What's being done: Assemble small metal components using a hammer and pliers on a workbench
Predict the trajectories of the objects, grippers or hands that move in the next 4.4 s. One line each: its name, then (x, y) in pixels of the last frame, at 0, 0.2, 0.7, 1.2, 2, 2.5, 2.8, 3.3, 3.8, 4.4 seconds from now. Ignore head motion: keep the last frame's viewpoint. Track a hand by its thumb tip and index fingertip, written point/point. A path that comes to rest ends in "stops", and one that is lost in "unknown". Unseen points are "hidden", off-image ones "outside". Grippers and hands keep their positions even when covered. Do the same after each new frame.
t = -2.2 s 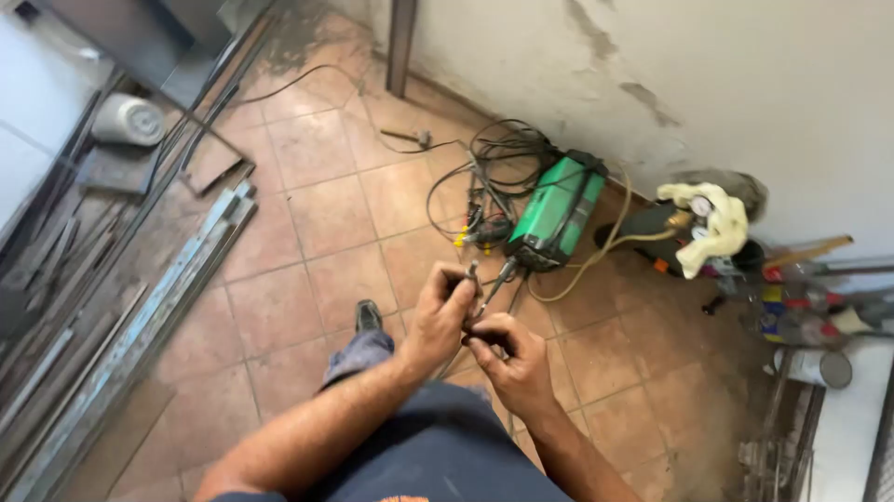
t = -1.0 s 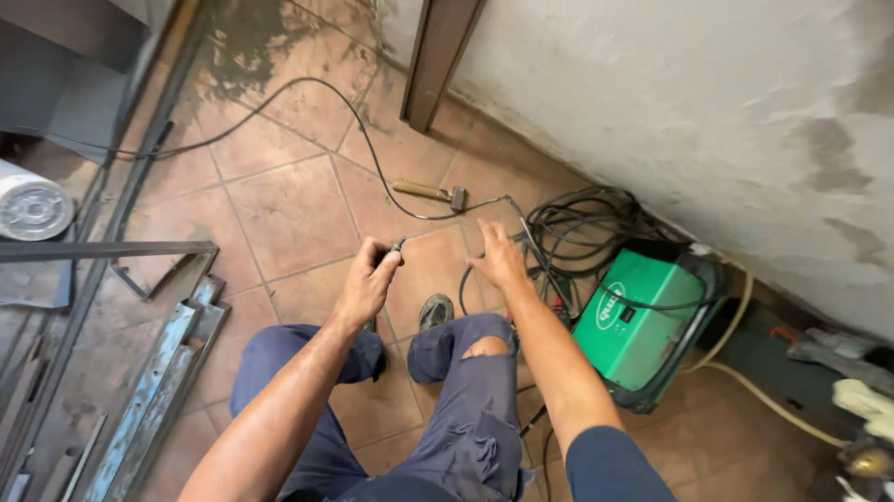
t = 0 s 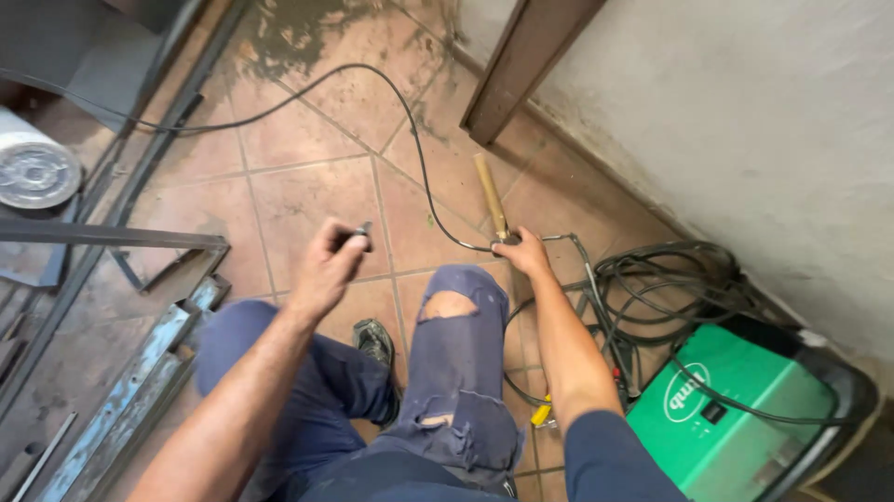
hammer with wooden handle: (496, 209) (536, 210) hidden hidden hidden hidden hidden hidden hidden hidden
grey metal hinge sleeve: (356, 237) (423, 242) hidden hidden hidden hidden hidden hidden hidden hidden
steel hinge pin piece: (365, 229) (437, 233) hidden hidden hidden hidden hidden hidden hidden hidden
left hand: (362, 240)/(362, 239) (428, 244)/(430, 239) unknown
right hand: (492, 246)/(509, 232) (534, 283)/(524, 247) unknown

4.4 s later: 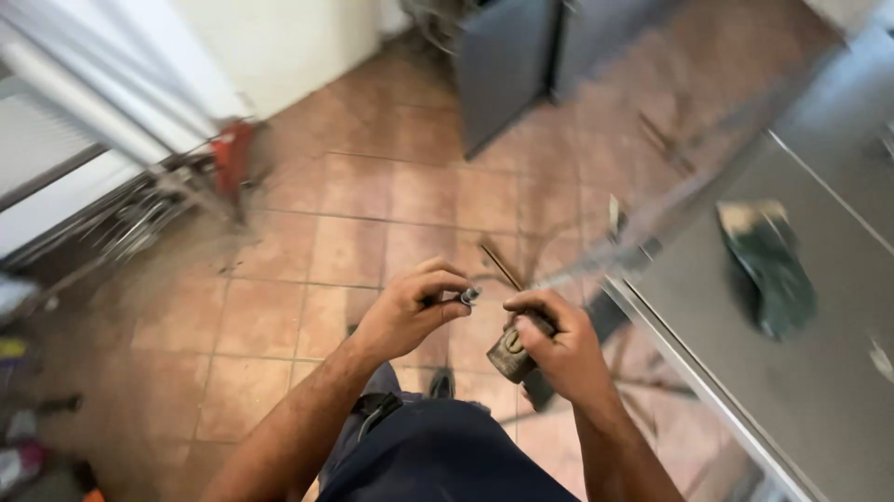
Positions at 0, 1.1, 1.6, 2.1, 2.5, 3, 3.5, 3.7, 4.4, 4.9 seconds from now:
hammer with wooden handle: (517, 351) (46, 57) outside (53, 37) (143, 189) (353, 415) (498, 418) (543, 394) (510, 302) (169, 143)
grey metal hinge sleeve: (467, 296) (32, 141) outside outside (85, 18) (395, 275) (579, 334) (621, 309) (488, 199) (14, 45)
steel hinge pin piece: hidden outside outside (45, 2) (158, 135) (369, 340) (523, 352) (563, 327) (480, 241) (128, 101)
left hand: (472, 310)/(475, 292) (41, 152)/(53, 132) outside outside (73, 31)/(109, 2) (384, 284)/(415, 260) (576, 327)/(601, 329) (622, 303)/(648, 308) (483, 206)/(504, 197) (25, 60)/(31, 20)
right hand: (515, 321)/(505, 303) outside/(22, 53) outside (30, 14)/(40, 19) (135, 154)/(143, 158) (346, 351)/(352, 370) (502, 357)/(501, 373) (540, 333)/(538, 350) (465, 259)/(476, 263) (122, 130)/(126, 125)

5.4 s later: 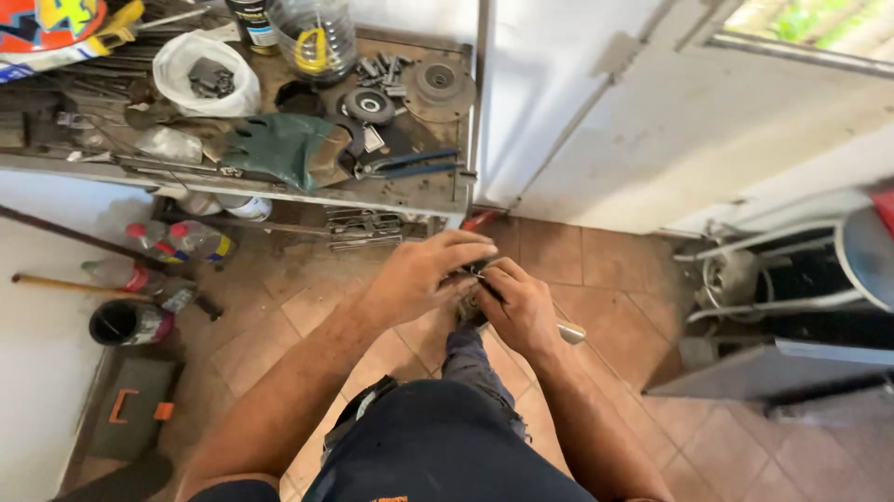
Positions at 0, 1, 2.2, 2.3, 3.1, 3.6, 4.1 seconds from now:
hammer with wooden handle: (514, 318) (550, 261) (491, 198) (490, 197) (490, 193) (489, 192) (489, 183)
grey metal hinge sleeve: (472, 268) (462, 213) stops
left hand: (480, 279)/(494, 249) (462, 216)/(460, 195) (463, 222)/(455, 209) stops
right hand: (473, 287)/(480, 283) (533, 278)/(532, 280) (502, 224)/(512, 212) (500, 222)/(512, 211) (499, 217)/(507, 201) (500, 218)/(511, 202) (500, 212)/(509, 193)

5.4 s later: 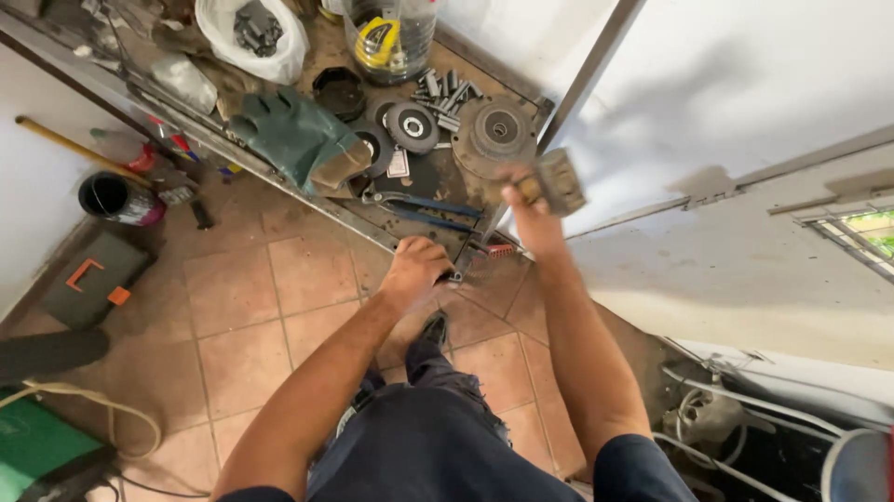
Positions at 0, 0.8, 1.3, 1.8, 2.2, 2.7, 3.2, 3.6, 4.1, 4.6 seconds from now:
hammer with wooden handle: (545, 187) (489, 294) (489, 282) (491, 279) (482, 286) (472, 204) (480, 198) stops
grey metal hinge sleeve: (450, 276) (449, 276) (451, 276) (450, 275) (446, 275) (441, 264) (465, 243) (452, 227) (428, 268) (435, 424)
left hand: (460, 284)/(446, 275) (453, 287)/(449, 272) (455, 287)/(449, 272) (451, 287)/(449, 271) (452, 287)/(449, 269) (448, 272)/(450, 280) (470, 248)/(462, 258) (457, 233)/(451, 237) (419, 275)/(429, 269) (420, 431)/(425, 434)
right hand: (500, 186)/(505, 179) (485, 319)/(503, 309) (485, 307)/(503, 291) (482, 305)/(501, 292) (481, 315)/(498, 297) (477, 225)/(488, 204) (472, 236)/(482, 235) (469, 236)/(469, 243) (450, 282)/(430, 299) (427, 437)/(444, 435)

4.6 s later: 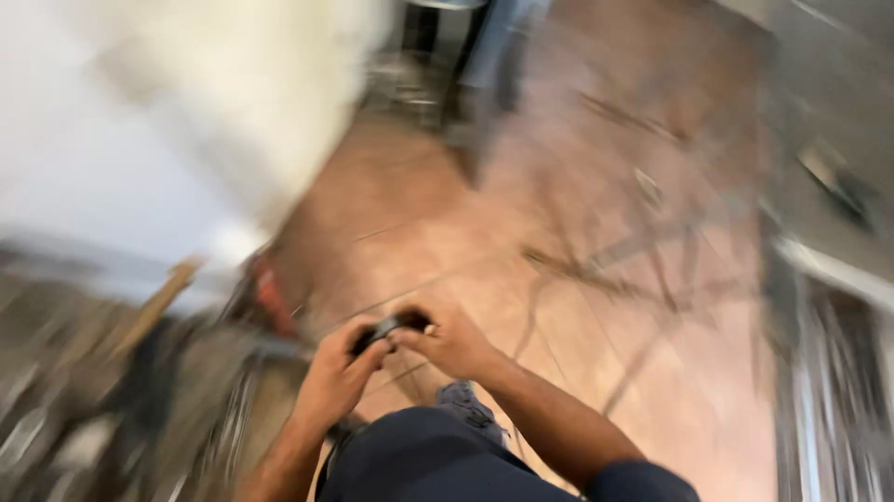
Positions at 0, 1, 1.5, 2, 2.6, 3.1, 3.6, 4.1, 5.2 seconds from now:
grey metal hinge sleeve: (383, 329) (323, 402) outside outside outside outside (93, 492) (259, 308) (262, 311)
small metal plug: hidden hidden hidden hidden hidden hidden (105, 369) (266, 276) (262, 297)
left hand: (389, 342)/(392, 336) (350, 404)/(332, 396) outside outside outside outside (112, 486)/(96, 486) (272, 306)/(256, 306) (264, 307)/(265, 311)
right hand: (394, 334)/(392, 318) (341, 397)/(324, 380) outside outside outside outside (118, 380)/(98, 363) (276, 282)/(256, 274) (274, 304)/(259, 296)

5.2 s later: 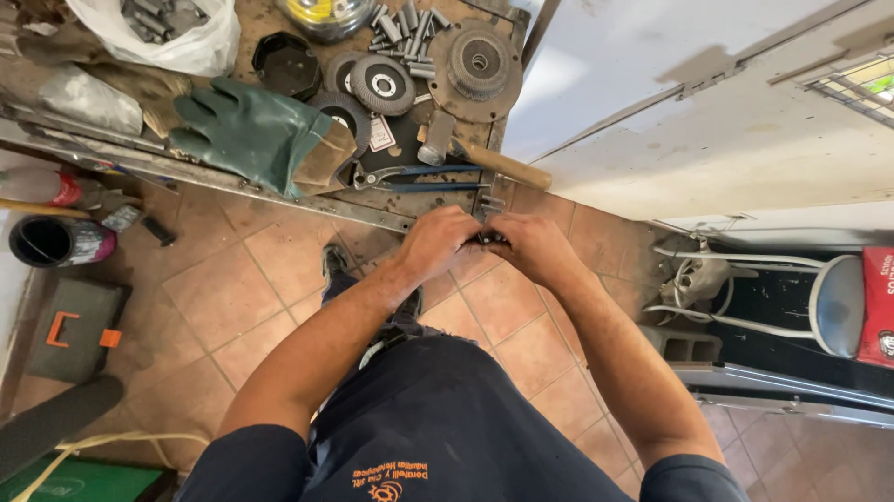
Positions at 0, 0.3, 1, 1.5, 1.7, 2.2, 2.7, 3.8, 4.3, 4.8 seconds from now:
hammer with wooden handle: (478, 156) (478, 156) (487, 154) (526, 255) (520, 248) (526, 252) (466, 152) (438, 139) stops
grey metal hinge sleeve: (475, 238) (479, 239) (473, 238) (472, 235) (472, 237) (474, 235) (462, 222) (110, 50) (113, 37) (386, 173)
left hand: (480, 240)/(475, 241) (476, 239)/(473, 241) (480, 246)/(478, 235) (478, 245)/(471, 237) (473, 241)/(466, 238) (477, 241)/(471, 235) (474, 235)/(465, 231) (115, 58)/(136, 46) (98, 44)/(123, 43) (381, 184)/(392, 170)
right hand: (485, 250)/(492, 236) (486, 251)/(497, 234) (492, 175)/(507, 170) (522, 278)/(539, 261) (517, 270)/(533, 253) (522, 276)/(543, 262) (472, 175)/(485, 150) outside (178, 19)/outside (431, 182)/(442, 160)

